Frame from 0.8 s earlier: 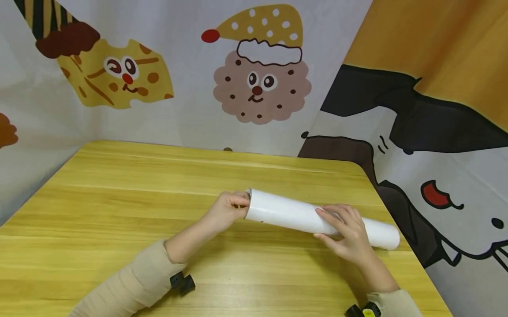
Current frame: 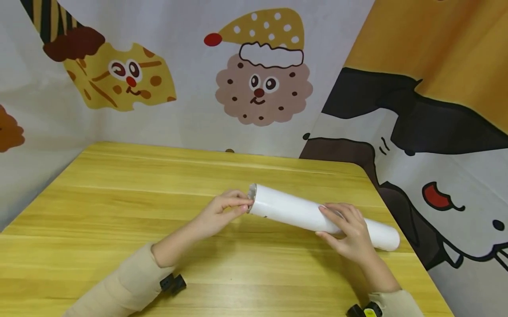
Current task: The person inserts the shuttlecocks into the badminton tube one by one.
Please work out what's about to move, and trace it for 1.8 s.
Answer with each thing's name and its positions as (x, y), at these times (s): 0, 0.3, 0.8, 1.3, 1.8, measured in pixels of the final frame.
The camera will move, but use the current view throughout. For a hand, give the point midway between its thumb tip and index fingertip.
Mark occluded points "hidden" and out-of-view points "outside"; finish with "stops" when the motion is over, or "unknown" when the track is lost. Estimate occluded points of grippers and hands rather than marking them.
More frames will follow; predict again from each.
white badminton tube: (322, 218) (322, 219) (323, 219) (329, 217) (340, 217)
left hand: (253, 208) (251, 211) (249, 210) (234, 196) (211, 184)
right hand: (322, 223) (322, 223) (322, 224) (324, 219) (327, 213)

